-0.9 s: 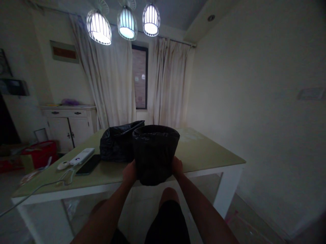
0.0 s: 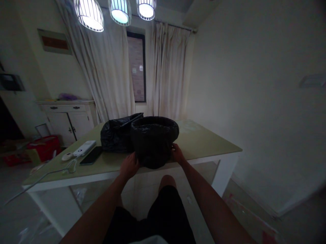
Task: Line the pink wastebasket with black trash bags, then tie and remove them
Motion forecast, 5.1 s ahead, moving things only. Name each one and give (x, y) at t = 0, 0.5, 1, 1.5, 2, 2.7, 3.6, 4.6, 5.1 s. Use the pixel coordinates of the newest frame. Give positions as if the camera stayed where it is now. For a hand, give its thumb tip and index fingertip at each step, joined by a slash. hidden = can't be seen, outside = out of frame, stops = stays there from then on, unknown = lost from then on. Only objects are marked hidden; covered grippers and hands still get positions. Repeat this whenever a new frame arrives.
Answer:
right hand: (171, 150)/(169, 144) (169, 152)/(167, 152) stops

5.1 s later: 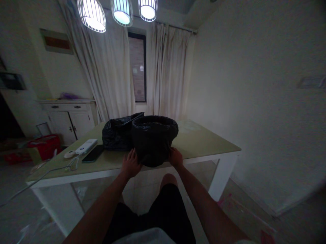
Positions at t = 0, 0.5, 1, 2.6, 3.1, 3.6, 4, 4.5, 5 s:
pink plastic wastebasket: hidden hidden hidden hidden hidden (160, 143) (162, 132) (159, 129) (161, 115)
black trash bag: (154, 141) (154, 141) (154, 141) (151, 146) (153, 137) (154, 131) (147, 118) (167, 111) (163, 116)
right hand: (169, 152)/(168, 151) (169, 152)/(167, 151) (169, 152)/(168, 151) (157, 165)/(161, 151) (177, 133)/(177, 129) (171, 115)/(169, 112) (140, 103)/(137, 104) (186, 94)/(183, 89) (182, 104)/(179, 98)

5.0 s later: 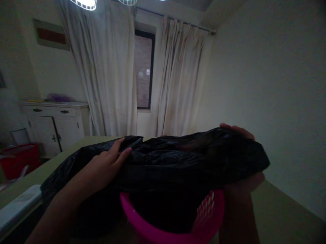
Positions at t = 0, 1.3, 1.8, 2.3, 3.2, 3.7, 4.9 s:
black trash bag: (183, 169) (168, 165) (158, 157) (152, 157) (153, 174) (154, 172) (143, 176)
left hand: (126, 158)/(128, 146) (128, 136)/(124, 131) (112, 135)/(112, 124) (117, 133)/(115, 121) (121, 123)/(128, 122) (141, 127)/(138, 121) (148, 124)/(153, 136)
right hand: (251, 150)/(235, 130) (241, 132)/(232, 122) unknown

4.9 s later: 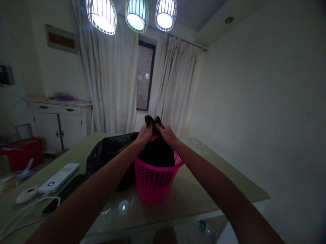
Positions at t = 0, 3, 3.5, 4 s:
black trash bag: (156, 146) (206, 126) (205, 173) (203, 181)
black trash bag: (110, 156) (118, 160) (109, 138) hidden
left hand: (155, 123)/(157, 130) (121, 154)/(122, 150) (92, 126)/(95, 123) unknown
right hand: (154, 125)/(155, 130) (219, 114)/(219, 111) (204, 170)/(200, 162) (180, 155)/(186, 139)

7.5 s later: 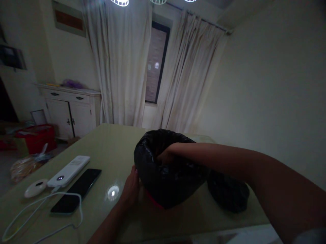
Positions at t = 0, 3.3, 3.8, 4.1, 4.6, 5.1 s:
black trash bag: (169, 169) (169, 151) (170, 151) (169, 152) (169, 152) (168, 147)
left hand: (138, 169)/(143, 163) (150, 166)/(151, 165) unknown
right hand: (157, 162)/(157, 156) (189, 158)/(184, 160) (189, 159)/(185, 158) (188, 159)/(185, 158) (186, 157)/(185, 156) (189, 156)/(184, 154)

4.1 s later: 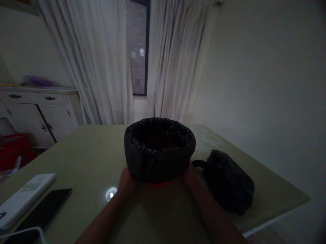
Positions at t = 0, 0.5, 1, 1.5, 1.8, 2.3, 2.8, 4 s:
black trash bag: (159, 151) (159, 153) (157, 147) (163, 150) (159, 154) (166, 145) (160, 130) (56, 96)
left hand: (138, 171)/(140, 169) (142, 177)/(137, 181) (127, 159)/(130, 158) (146, 152)/(145, 134) (153, 146)/(152, 149) (148, 136)/(148, 143) (136, 129)/(143, 128) (65, 139)/(72, 134)
right hand: (183, 156)/(180, 156) (181, 154)/(180, 152) (184, 152)/(179, 150) (198, 134)/(187, 135) (181, 127)/(183, 126) (183, 101)/(182, 101) (163, 70)/(162, 72) (123, 55)/(126, 61)

